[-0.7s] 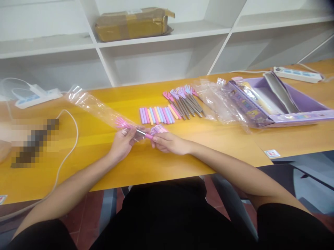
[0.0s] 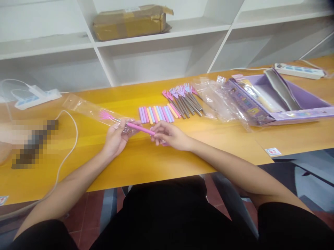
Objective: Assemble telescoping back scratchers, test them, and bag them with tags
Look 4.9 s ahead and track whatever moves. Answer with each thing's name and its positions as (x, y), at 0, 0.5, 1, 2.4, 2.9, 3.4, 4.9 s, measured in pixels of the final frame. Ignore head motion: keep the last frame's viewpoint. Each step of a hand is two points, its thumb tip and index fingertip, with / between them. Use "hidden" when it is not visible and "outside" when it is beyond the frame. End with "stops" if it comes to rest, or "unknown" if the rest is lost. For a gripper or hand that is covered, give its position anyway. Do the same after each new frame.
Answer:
pink back scratcher: (127, 124) (129, 124) (138, 123) (137, 126) (139, 125) (141, 122) (141, 123)
clear plastic bag: (99, 114) (116, 116) (134, 118) (134, 121) (134, 119) (136, 115) (135, 115)
left hand: (126, 116)/(131, 122) (142, 131)/(146, 135) (155, 146)/(154, 152) (150, 141)/(149, 138) (151, 143)/(151, 141) (154, 151)/(154, 141) (154, 150)/(156, 146)
right hand: (152, 136)/(153, 132) (150, 145)/(153, 142) (149, 153)/(153, 148) (151, 153)/(150, 153) (149, 151)/(152, 151) (149, 149)/(155, 148) (147, 151)/(162, 148)

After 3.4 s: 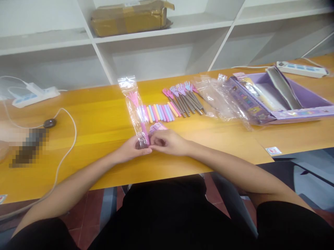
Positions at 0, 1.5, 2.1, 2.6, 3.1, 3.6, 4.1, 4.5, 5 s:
pink back scratcher: (141, 121) (141, 122) (139, 122) (140, 123) (142, 128) (142, 130) (147, 146) (148, 154) (146, 175)
clear plastic bag: (136, 113) (135, 113) (133, 116) (135, 117) (138, 121) (139, 124) (143, 139) (145, 149) (145, 172)
left hand: (154, 150)/(154, 140) (154, 149)/(155, 144) (153, 147)/(153, 144) (152, 149)/(151, 144) (151, 153)/(149, 152) (150, 156)/(150, 154) (132, 122)/(133, 121) (134, 122)/(131, 118) (147, 134)/(141, 139)
right hand: (149, 147)/(154, 147) (147, 150)/(161, 147) (149, 149)/(158, 150) (150, 147)/(157, 154) (151, 151)/(160, 158) (153, 155)/(160, 160) (163, 174)/(167, 178) (165, 180)/(171, 178) (152, 141)/(151, 130)

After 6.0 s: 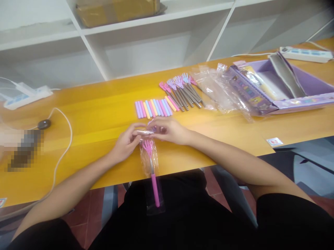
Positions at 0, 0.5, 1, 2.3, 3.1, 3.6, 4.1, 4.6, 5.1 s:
pink paper tag: hidden hidden hidden (154, 117) (151, 123) (149, 127) (149, 130) (150, 133) (148, 133)
left hand: (143, 136)/(145, 126) (142, 130)/(143, 131) (135, 125)/(133, 121) (135, 128)/(144, 123) (131, 128)/(144, 124) (128, 127)/(144, 124) (129, 127)/(147, 124) (128, 128)/(147, 124) (124, 127)/(145, 122)
right hand: (148, 137)/(146, 131) (149, 137)/(147, 124) (153, 132)/(158, 131) (156, 115)/(161, 114) (155, 123)/(152, 120) (155, 126)/(145, 121) (153, 128)/(150, 127) (152, 130)/(147, 128) (155, 130)/(147, 130)

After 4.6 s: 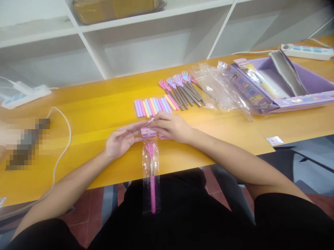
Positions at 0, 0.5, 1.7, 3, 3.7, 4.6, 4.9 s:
left hand: (126, 127)/(146, 123) (123, 126)/(144, 121) (137, 127)/(138, 114) (146, 133)/(151, 134) (146, 133)/(150, 129) (147, 133)/(144, 133) (148, 135)/(139, 138)
right hand: (152, 129)/(146, 127) (155, 129)/(147, 129) (153, 137)/(141, 133) (151, 133)/(147, 133) (153, 132)/(149, 131) (149, 135)/(151, 133) (143, 136)/(155, 134)

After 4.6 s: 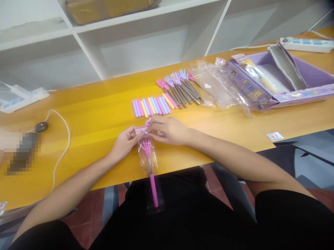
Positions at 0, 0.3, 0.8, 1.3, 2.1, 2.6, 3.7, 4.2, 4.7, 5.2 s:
left hand: (146, 133)/(143, 134) (146, 135)/(138, 138) (147, 136)/(140, 137) (146, 136)/(140, 138) (141, 135)/(142, 135) (133, 135)/(142, 129) (139, 135)/(147, 132) (140, 136)/(148, 136) (143, 137)/(149, 138) (143, 140)/(148, 140)
right hand: (147, 135)/(149, 133) (142, 137)/(154, 134) (141, 139)/(154, 140) (143, 139)/(153, 141) (147, 139)/(153, 137) (141, 150)/(139, 141) (249, 75)/(256, 70) unknown

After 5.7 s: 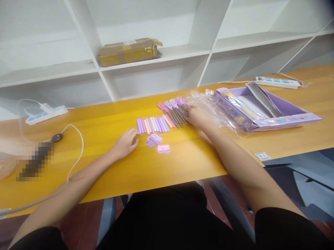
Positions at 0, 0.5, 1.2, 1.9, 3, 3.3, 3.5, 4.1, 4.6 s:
purple handle grip: (139, 126) (139, 126) (138, 126) (137, 135) (139, 143) (139, 142) (139, 142) (138, 138) (137, 140)
metal shaft with purple claw: hidden hidden (186, 111) (180, 116) (173, 131) (173, 133) (173, 132) (167, 129) (165, 133)
left hand: (138, 138)/(141, 136) (143, 134)/(138, 118) (142, 136)/(137, 116) (138, 134)/(137, 140) (143, 143)/(142, 146) (142, 142)/(145, 143) (142, 142)/(145, 141) (139, 137)/(142, 136) (139, 140)/(142, 138)
right hand: (186, 115)/(187, 113) (185, 115)/(185, 112) (184, 112)/(186, 115) (175, 109)/(180, 114) (169, 125)/(171, 131) (168, 126)/(169, 132) (168, 126)/(168, 133) (176, 116)/(177, 121) (171, 121)/(174, 128)

